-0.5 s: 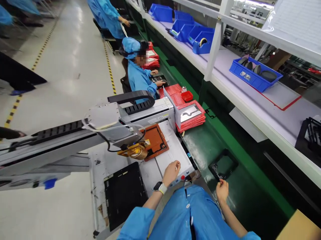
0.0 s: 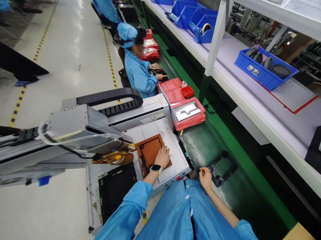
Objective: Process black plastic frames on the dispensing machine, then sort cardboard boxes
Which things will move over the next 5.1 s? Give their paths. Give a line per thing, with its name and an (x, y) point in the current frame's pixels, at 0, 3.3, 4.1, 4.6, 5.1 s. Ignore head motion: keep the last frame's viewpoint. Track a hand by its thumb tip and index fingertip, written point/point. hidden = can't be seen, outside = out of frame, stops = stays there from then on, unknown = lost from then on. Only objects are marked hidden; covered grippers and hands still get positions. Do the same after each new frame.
black plastic frame: (152, 153) (187, 153) (247, 153) (242, 149) (242, 149)
black plastic frame: hidden (223, 169) (223, 169) (224, 169) (205, 157)
orange fixture with hinged clamp: (152, 154) (157, 171) (160, 167) stops
left hand: (169, 155)/(169, 150) (164, 165)/(163, 168) (165, 169)/(162, 173) (167, 169)/(163, 174) (164, 168)/(161, 175)
right hand: (202, 172)/(200, 170) (181, 193)/(183, 182) (242, 164)/(242, 162) (212, 179)/(214, 177) (198, 175)/(198, 173)

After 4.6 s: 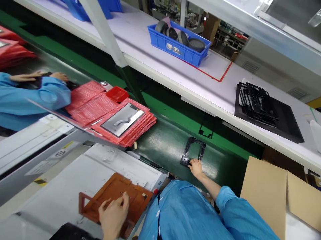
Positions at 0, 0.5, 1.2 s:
black plastic frame: (193, 153) (168, 155) (99, 211)
orange fixture with hinged clamp: (119, 202) (111, 207) (93, 218)
left hand: (126, 197)/(125, 204) (117, 201)/(120, 210) (107, 208)/(112, 216)
right hand: (189, 166)/(190, 164) (172, 173)/(171, 172) (141, 205)/(136, 203)

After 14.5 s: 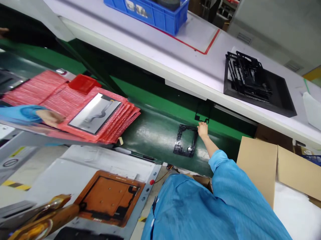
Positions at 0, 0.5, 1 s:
black plastic frame: (186, 141) (186, 140) (151, 162)
right hand: (198, 127)/(198, 125) (185, 154)/(185, 151) (157, 184)/(155, 183)

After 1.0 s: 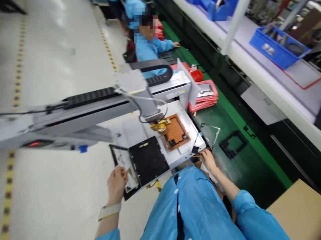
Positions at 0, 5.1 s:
right hand: (202, 156)/(200, 154) (228, 168)/(236, 170)

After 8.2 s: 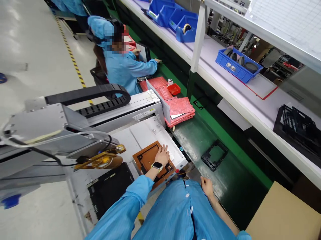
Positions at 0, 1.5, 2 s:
black plastic frame: (153, 162) (130, 162) (164, 153)
right hand: (201, 176)/(201, 185) (178, 190)/(174, 186) (188, 186)/(182, 183)

